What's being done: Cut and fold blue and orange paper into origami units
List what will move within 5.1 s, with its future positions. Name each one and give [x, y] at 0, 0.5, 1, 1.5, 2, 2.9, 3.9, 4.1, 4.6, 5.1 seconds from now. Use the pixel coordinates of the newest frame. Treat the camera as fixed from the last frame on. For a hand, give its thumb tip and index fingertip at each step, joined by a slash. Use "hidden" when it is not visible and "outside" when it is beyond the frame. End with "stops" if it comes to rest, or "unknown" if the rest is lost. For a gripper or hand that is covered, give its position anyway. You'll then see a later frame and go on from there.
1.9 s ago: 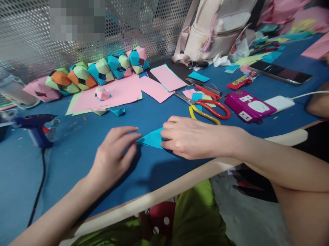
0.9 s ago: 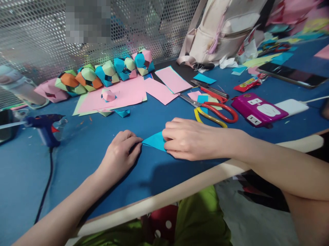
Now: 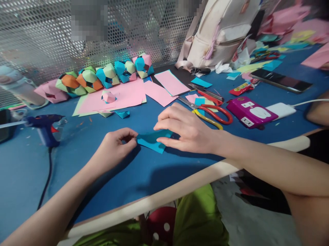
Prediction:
blue origami paper square: [154, 141] [158, 130] [160, 136] [159, 132] [158, 138] [154, 138] stops
left hand: [136, 139]/[138, 142] [141, 135]/[146, 131] [154, 145]/[156, 140] [153, 145]/[154, 140] [150, 143]/[151, 140] [149, 141]/[148, 139] [146, 138]/[146, 138] [144, 136]/[147, 133] [148, 140]/[154, 132] [142, 136]/[144, 136]
right hand: [159, 136]/[156, 132] [165, 125]/[167, 124] [162, 128]/[161, 129] [159, 123]/[159, 124] [163, 136]/[156, 138] [162, 144]/[157, 144] [164, 145]/[158, 145] stops

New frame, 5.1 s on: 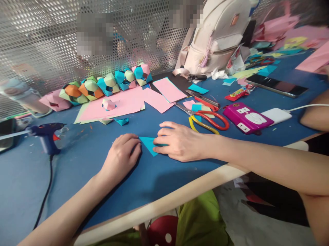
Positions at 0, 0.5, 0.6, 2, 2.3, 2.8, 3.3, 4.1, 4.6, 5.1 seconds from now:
left hand: [140, 143]/[143, 143] [137, 135]/[142, 137] [138, 135]/[142, 136] [137, 138]/[141, 136] [153, 151]/[159, 145] [153, 153]/[157, 151] [153, 154]/[159, 152] [152, 154]/[156, 152] [150, 153]/[149, 149] [151, 151]/[148, 141]
right hand: [164, 150]/[155, 151] [163, 151]/[155, 151] [163, 151]/[155, 152] [163, 151]/[156, 151] [162, 151]/[156, 151] [165, 151]/[158, 150] [162, 164]/[152, 141] [165, 174]/[160, 145] [166, 168]/[168, 144] [180, 142]/[176, 137]

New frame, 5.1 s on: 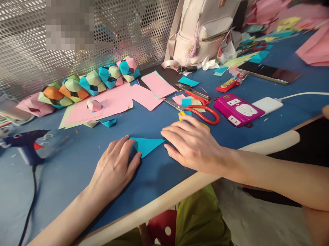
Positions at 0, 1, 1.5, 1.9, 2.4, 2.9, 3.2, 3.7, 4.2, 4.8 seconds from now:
blue origami paper square: [146, 146] [132, 132] [133, 132] [146, 134] [148, 140] [149, 144] [148, 149] [148, 150] stops
left hand: [139, 154]/[136, 143] [127, 140]/[125, 142] [126, 135]/[124, 135] [134, 140]/[135, 142] [131, 143]/[133, 145] [131, 144]/[134, 145] [129, 146]/[135, 145] [127, 145]/[134, 145] [145, 158]/[149, 157] [147, 160]/[152, 158]
right hand: [167, 142]/[164, 138] [140, 152]/[145, 122] [149, 132]/[153, 133] [151, 129]/[149, 129] [158, 132]/[153, 134] [154, 134]/[143, 132] [156, 141]/[152, 150] [158, 142]/[155, 151] [159, 143]/[155, 151] [160, 144]/[156, 152]

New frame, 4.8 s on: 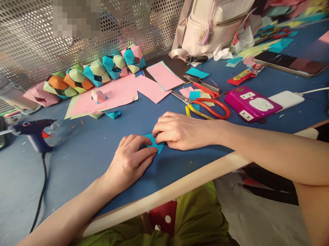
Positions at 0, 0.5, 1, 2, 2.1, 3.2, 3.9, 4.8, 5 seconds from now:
blue origami paper square: [155, 143] [155, 142] [153, 142] [153, 143] [154, 142] [145, 124] [154, 111] [161, 105] [161, 108]
left hand: [152, 152]/[157, 151] [158, 155]/[157, 153] [158, 154]/[157, 154] [156, 154]/[152, 151] [157, 154]/[150, 150] [137, 130]/[133, 139] [153, 109]/[151, 109] [137, 112]/[136, 119] [147, 111]/[148, 117]
right hand: [165, 137]/[160, 145] [165, 141]/[161, 145] [166, 140]/[166, 143] [160, 153]/[149, 139] [164, 153]/[157, 140] [152, 120]/[153, 103] [163, 113]/[157, 94] [166, 104]/[166, 99] [166, 105]/[166, 100]

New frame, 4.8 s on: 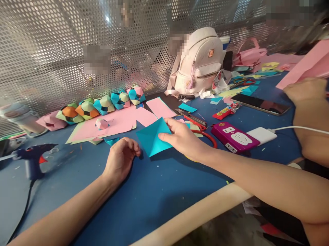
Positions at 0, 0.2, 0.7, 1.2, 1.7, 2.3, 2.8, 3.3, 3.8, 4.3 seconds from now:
blue origami paper square: [154, 137] [154, 139] [156, 145] stops
left hand: [134, 142]/[132, 148] [143, 142]/[143, 147] [150, 150]/[148, 149] [154, 155]/[151, 160] [156, 158]/[151, 163] [160, 164]/[153, 167] [161, 166]/[153, 169] [162, 165]/[154, 167] [162, 164]/[155, 166] [158, 161]/[150, 156]
right hand: [159, 136]/[159, 132] [159, 137]/[159, 133] [161, 140]/[155, 127] [156, 153]/[151, 160] [154, 156]/[151, 162] [157, 161]/[155, 167] [157, 163]/[156, 167] [156, 161]/[156, 166] [157, 145]/[163, 151] [145, 160]/[159, 173]

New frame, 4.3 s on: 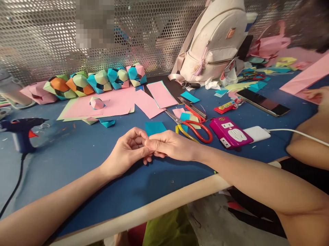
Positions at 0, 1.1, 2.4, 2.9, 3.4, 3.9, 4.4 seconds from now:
blue origami paper square: [156, 131] [153, 131] [148, 130] [150, 132] stops
left hand: [155, 148]/[146, 142] [149, 123]/[145, 129] [143, 127]/[142, 125] [151, 132]/[147, 126] stops
right hand: [142, 147]/[154, 159] [158, 118]/[159, 106] [154, 130]/[153, 126] [153, 128]/[156, 126] [152, 131]/[152, 128] [152, 128]/[153, 125] [154, 124]/[154, 119]

